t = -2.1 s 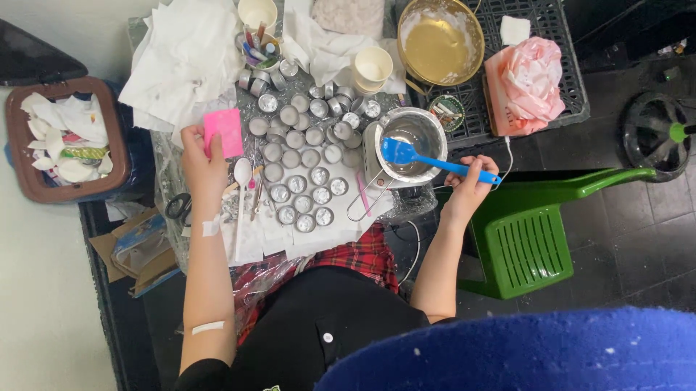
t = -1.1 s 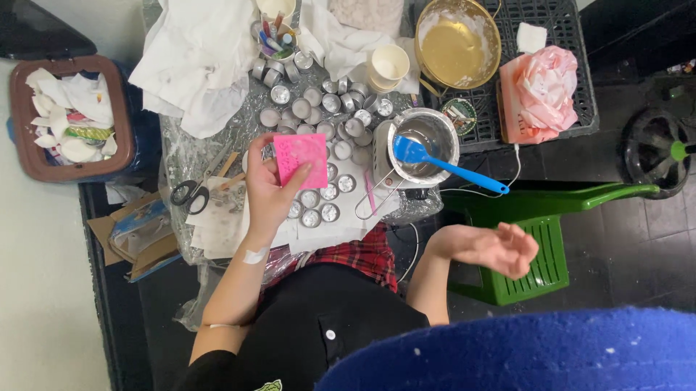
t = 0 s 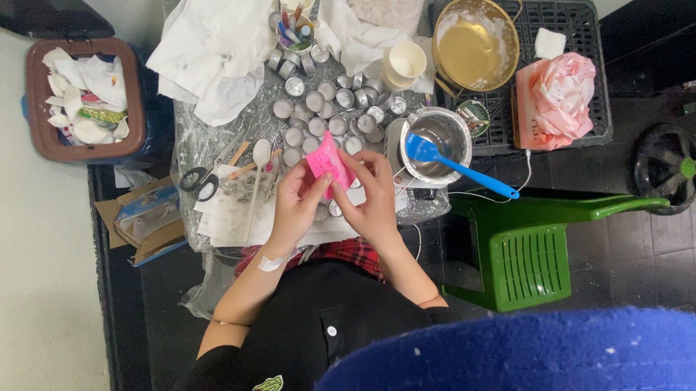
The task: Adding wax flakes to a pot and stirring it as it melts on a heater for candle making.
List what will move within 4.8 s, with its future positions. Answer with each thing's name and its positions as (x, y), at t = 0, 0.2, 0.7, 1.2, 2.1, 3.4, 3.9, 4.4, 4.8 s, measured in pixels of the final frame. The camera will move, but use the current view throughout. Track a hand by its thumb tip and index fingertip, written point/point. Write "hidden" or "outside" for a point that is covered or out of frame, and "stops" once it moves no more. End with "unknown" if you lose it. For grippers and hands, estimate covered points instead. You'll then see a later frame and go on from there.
pink silicone mold: (329, 164) (330, 163) (332, 164) (336, 168) (339, 167) (338, 167) (339, 166) (339, 166) (346, 170)
left hand: (326, 177)/(327, 157) (328, 177)/(329, 160) (333, 180)/(334, 162) (339, 184)/(335, 162) (337, 181)/(333, 161) (333, 174)/(329, 159) (333, 173)/(329, 158) (340, 176)/(334, 159) (344, 182)/(338, 164)
right hand: (334, 184)/(341, 151) (336, 183)/(344, 148) (345, 171)/(345, 151) (353, 165)/(351, 157) (360, 162)/(359, 158) (370, 161)/(366, 160) (374, 160)/(369, 161) (362, 165)/(369, 150) (362, 156)/(366, 150)

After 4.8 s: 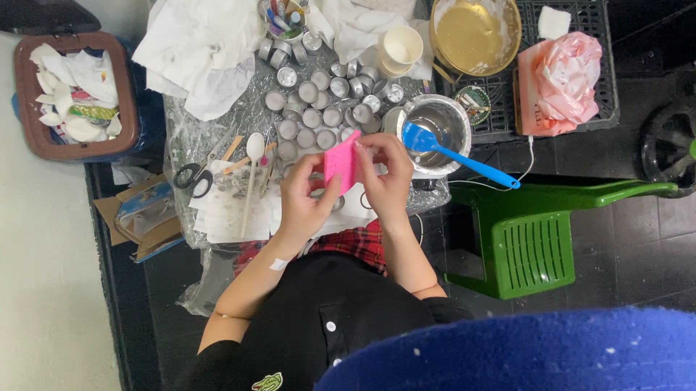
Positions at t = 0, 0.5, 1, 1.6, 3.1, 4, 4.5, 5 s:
pink silicone mold: (341, 163) (365, 147) (414, 124) (415, 121) (410, 118) (409, 121) (411, 122) (407, 117)
pale wax flakes: (362, 147) (391, 127) (433, 129) (433, 128) (438, 120) (440, 120) (441, 121) (448, 124)
left hand: (340, 175)/(333, 157) (360, 155)/(358, 136) (409, 128)/(408, 114) (407, 125)/(407, 109) (403, 124)/(400, 106) (403, 128)/(400, 109) (404, 129)/(401, 110) (397, 119)/(396, 102)
right hand: (357, 148)/(361, 142) (393, 129)/(393, 126) (447, 114)/(446, 114) (450, 115)/(449, 113) (460, 118)/(458, 114) (437, 122)/(446, 106) (429, 126)/(442, 103) (440, 128)/(450, 108)

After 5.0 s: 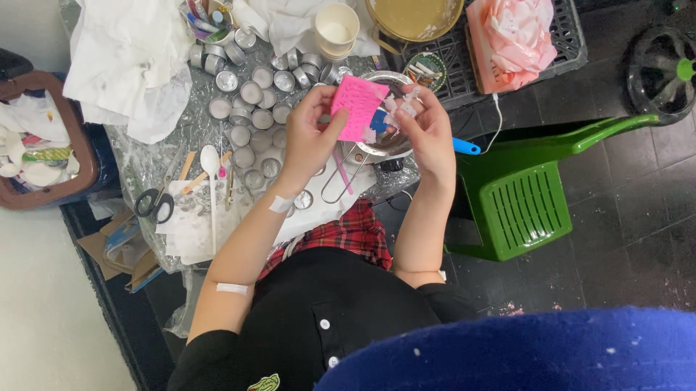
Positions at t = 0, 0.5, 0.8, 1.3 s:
right hand: (398, 112)/(404, 89) (404, 104)/(412, 86) (413, 98)/(417, 75) (401, 102)/(407, 84)

